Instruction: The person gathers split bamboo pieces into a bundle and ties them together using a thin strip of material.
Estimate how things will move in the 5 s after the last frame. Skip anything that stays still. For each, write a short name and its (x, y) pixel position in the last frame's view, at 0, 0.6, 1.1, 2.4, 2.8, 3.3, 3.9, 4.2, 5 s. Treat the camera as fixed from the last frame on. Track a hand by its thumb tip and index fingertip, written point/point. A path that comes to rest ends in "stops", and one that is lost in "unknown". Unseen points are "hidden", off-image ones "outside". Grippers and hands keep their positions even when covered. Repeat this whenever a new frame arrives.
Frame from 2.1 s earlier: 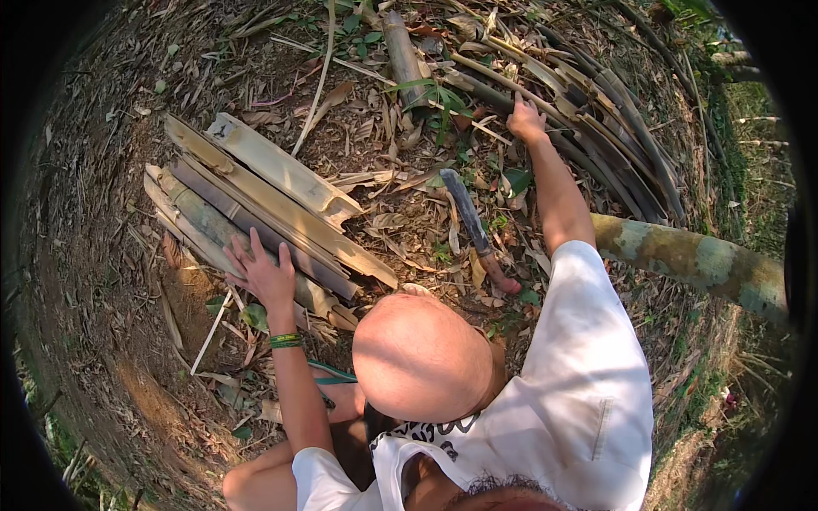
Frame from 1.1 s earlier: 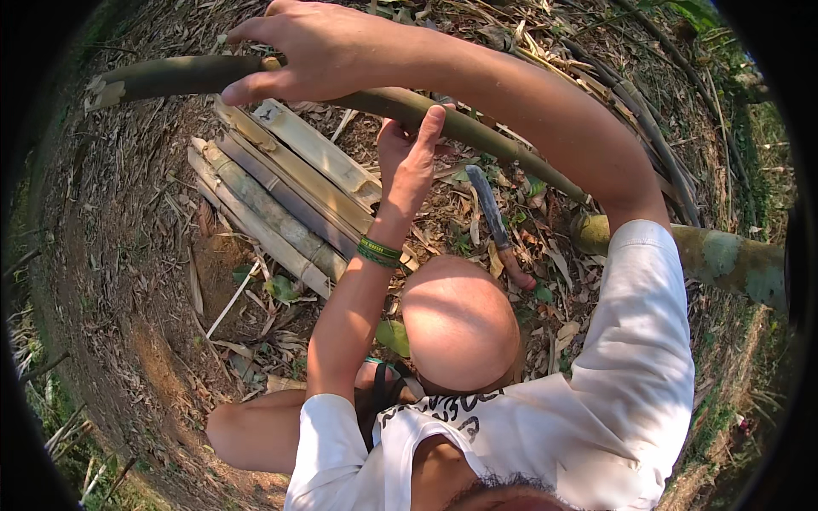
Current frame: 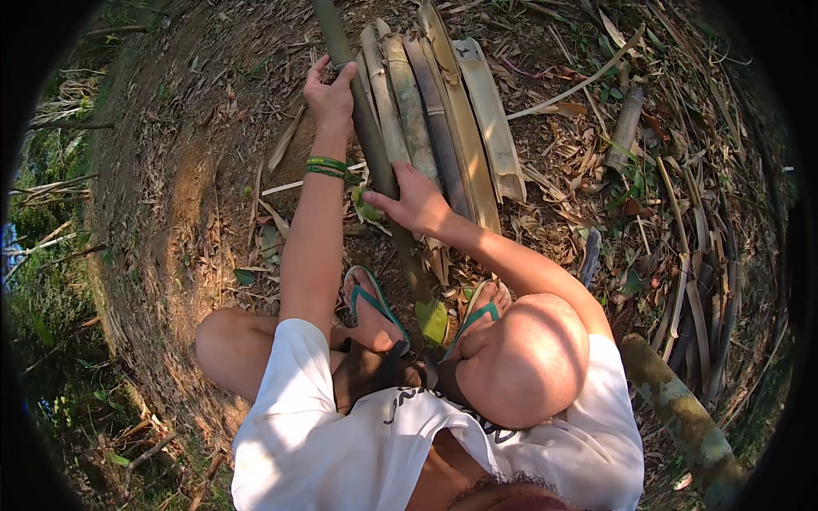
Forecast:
long green bamboo pole: (373, 147) (365, 142) (355, 153) (360, 168) stops
narrow gray-backed bamboo strip: hidden hidden (672, 325) (643, 134) (460, 67) (448, 104) (389, 116) (348, 136) (356, 120)
tan bamboo slat: hidden (699, 333) (699, 333) (699, 333) (699, 333) (699, 333) (699, 333) (698, 331) (716, 216)
left hand: (352, 67)/(327, 60) (373, 163)/(357, 153) (351, 167)/(341, 161) (525, 93)/(527, 60) (487, 52)/(482, 58) (467, 72)/(451, 80) (408, 93)/(386, 100) (362, 110)/(332, 111) (365, 92)/(338, 93)
right hand: (372, 194)/(392, 171) (594, 185)/(597, 181) (673, 285)/(687, 283) outside outside (644, 277)/(656, 284) (600, 236)/(605, 236) (674, 266)/(677, 273) (725, 174)/(732, 178)

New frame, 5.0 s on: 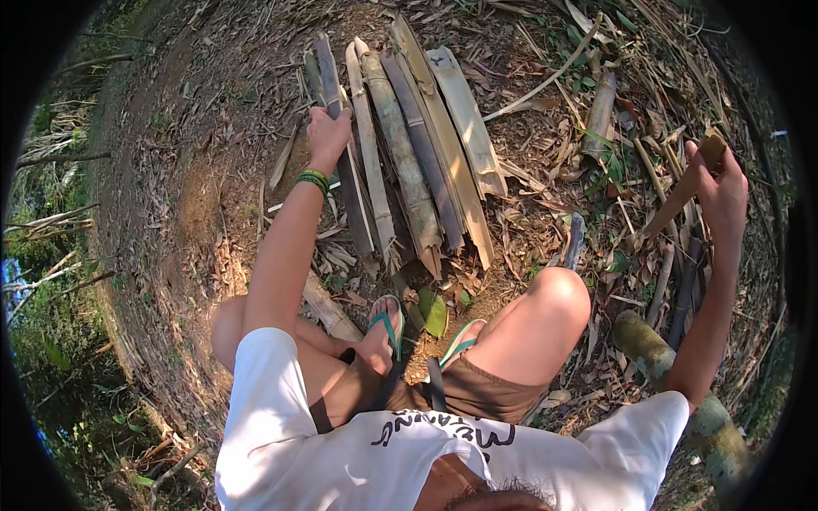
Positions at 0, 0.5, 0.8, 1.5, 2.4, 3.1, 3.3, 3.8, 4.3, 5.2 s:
narrow gray-backed bamboo strip: (343, 141) (377, 156) (377, 153) (385, 169) stops
tan bamboo slat: (684, 189) (361, 68) (389, 134) (404, 157) stops
gray-brown split bamboo piece: hidden hidden hidden (663, 279) (493, 152) (456, 157) stops
wide tan bamboo half-section: (326, 307) (326, 307) (326, 307) (326, 307) (326, 307) (326, 307) (326, 307) (300, 319) (289, 228) (354, 176)
left hand: (348, 115)/(323, 117) (385, 141)/(366, 143) (368, 125)/(355, 129) (393, 151)/(372, 126) (516, 186)/(485, 164) (294, 200)/(275, 205) (289, 279)/(274, 297) (311, 300)/(287, 314) (282, 177)/(275, 179) (355, 150)/(323, 152)
right hand: (688, 148)/(698, 150) (384, 109)/(371, 78) (436, 226)/(419, 212) (652, 277)/(672, 277) (499, 94)/(498, 78) (459, 194)/(475, 171) (457, 189)/(467, 167) (492, 159)/(495, 147) (515, 180)/(517, 168) (644, 244)/(655, 244)

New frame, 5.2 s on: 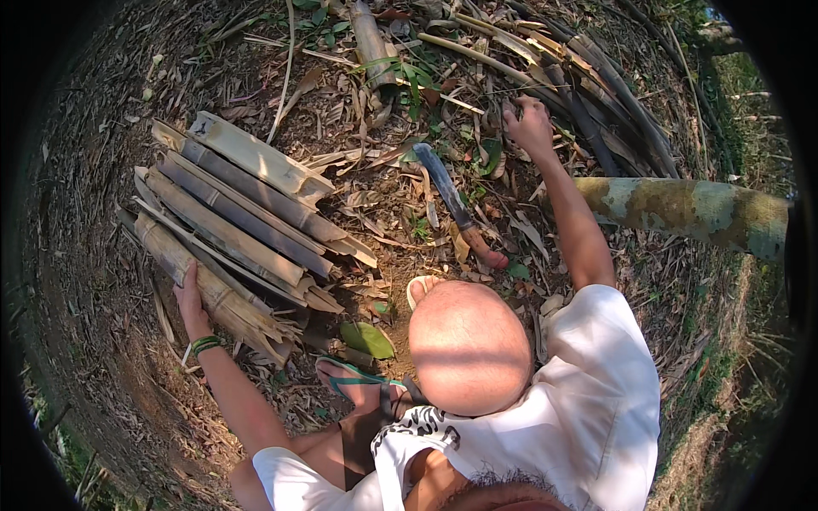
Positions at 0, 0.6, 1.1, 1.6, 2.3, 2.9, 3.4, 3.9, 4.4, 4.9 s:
wide dark gray bamboo slat: (591, 134) (572, 121) (413, 31) (236, 223) (252, 208) stops
left hand: (193, 260)/(178, 279) (189, 277)/(182, 290) (182, 262)/(148, 290) (227, 245)/(183, 251) (288, 250)/(255, 233) (239, 249)/(215, 234) (240, 225)/(213, 209) (254, 227)/(223, 213) (238, 240)/(205, 227) (245, 235)/(207, 225)
right hand: (507, 114)/(520, 105) (568, 125)/(582, 111) (411, 42)/(429, 16) (179, 203)/(199, 163) (516, 75)/(523, 65) (598, 110)/(612, 66) unknown

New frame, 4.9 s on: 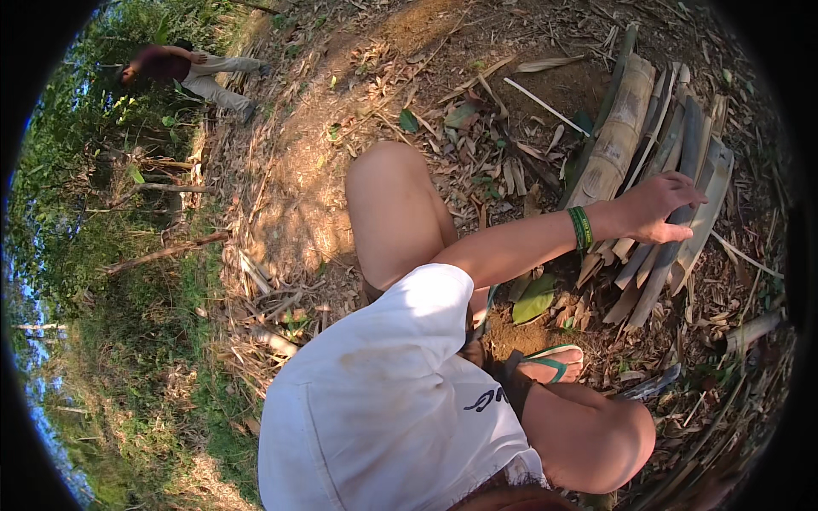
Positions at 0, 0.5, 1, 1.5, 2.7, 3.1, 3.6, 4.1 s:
wide tan bamboo half-section: (613, 147) (613, 147) (613, 147) (613, 147) (613, 147) (613, 147) (503, 103) (598, 100)
round tan jointed bamboo piece: hidden hidden (644, 272) (640, 204) (652, 164) stops
thin gray bamboo strips: hidden hidden (656, 322) (673, 204) (669, 189) (660, 176) (666, 170) (670, 167)
left hand: (685, 238)/(699, 201) (731, 214)/(728, 220) (685, 216)/(689, 254) (654, 182)/(661, 175) (628, 148)/(599, 104) (574, 136)/(546, 115) (500, 135)/(472, 109) (599, 108)/(570, 89)
right hand: (726, 389)/(758, 380) (742, 344)/(777, 318) (663, 305)/(645, 265) (669, 231)/(640, 198) (652, 238)/(679, 224) (634, 235)/(665, 226) (640, 216)/(670, 214) (639, 218)/(668, 218)

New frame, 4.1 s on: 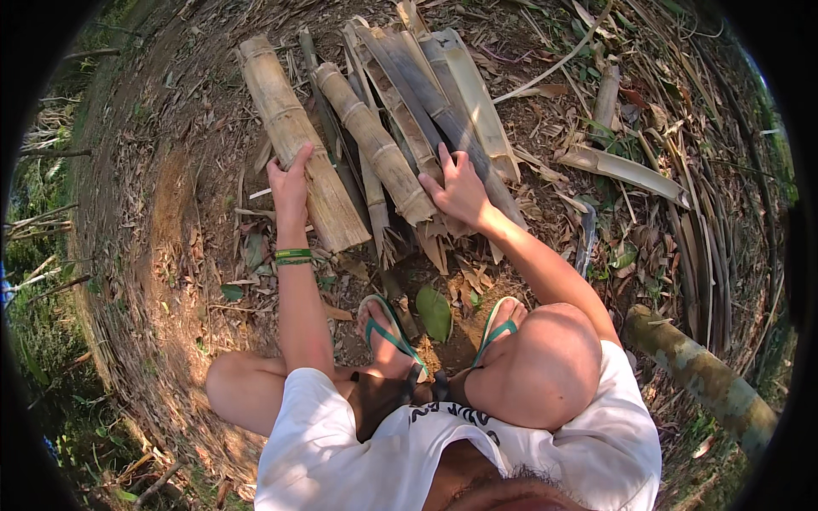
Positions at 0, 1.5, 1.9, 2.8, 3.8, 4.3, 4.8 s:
wide tan bamboo half-section: (299, 147) (490, 120) (490, 120) (436, 123) (425, 121) stops
thin gray bamboo strips: (406, 109) (400, 145) stops
pale hollow bamboo slat: (626, 172) (610, 161) (449, 110) (462, 119) stops
left hand: (308, 148)/(284, 155) (509, 162)/(498, 128) (462, 120)/(437, 102) (426, 121)/(404, 98) (379, 125)/(361, 92) (474, 494)/outside (537, 422)/(588, 385)
right hand: (423, 177)/(445, 144) (616, 160)/(626, 166) (468, 125)/(476, 111) (443, 168)/(472, 124) (711, 476)/(713, 461) (748, 384)/(749, 359) (681, 222)/(700, 225)

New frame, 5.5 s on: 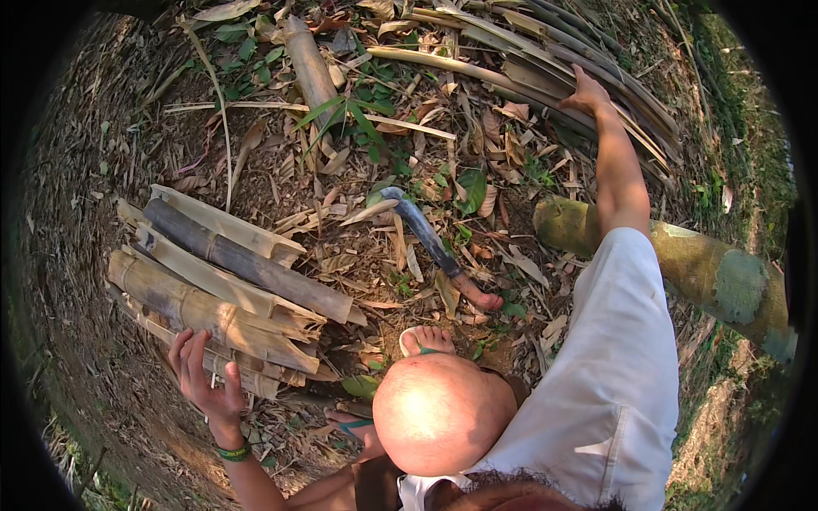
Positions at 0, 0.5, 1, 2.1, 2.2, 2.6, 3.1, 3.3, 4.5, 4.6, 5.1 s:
dark rounded bamboo piece: hidden (560, 97) (311, 147) (228, 343) (225, 351) (223, 349) stops
gray bamboo strip with pale inside: hidden hidden hidden (172, 344) (178, 339) (174, 353) (209, 362) (204, 361) (208, 366) stops
long yellowish bamboo slat: hidden hidden hidden hidden hidden hidden hidden (565, 116) (562, 98) (558, 103) (553, 20)
left hand: (230, 361)/(201, 330) (224, 363)/(199, 340) (292, 328)/(197, 277) (200, 356)/(199, 341) (198, 361)/(200, 337) (210, 366)/(197, 362) (255, 357)/(236, 369) (257, 360)/(230, 375) (216, 382)/(197, 386) (217, 381)/(197, 385) (207, 402)/(186, 401)
right hand: (560, 106)/(573, 67) (548, 103)/(546, 71) (104, 163)/(133, 79) (189, 364)/(181, 321) (220, 375)/(208, 334) (253, 372)/(211, 335) (223, 306)/(213, 278) (334, 122)/(342, 99) (533, 104)/(529, 70) (531, 108)/(525, 75) (535, 35)/outside

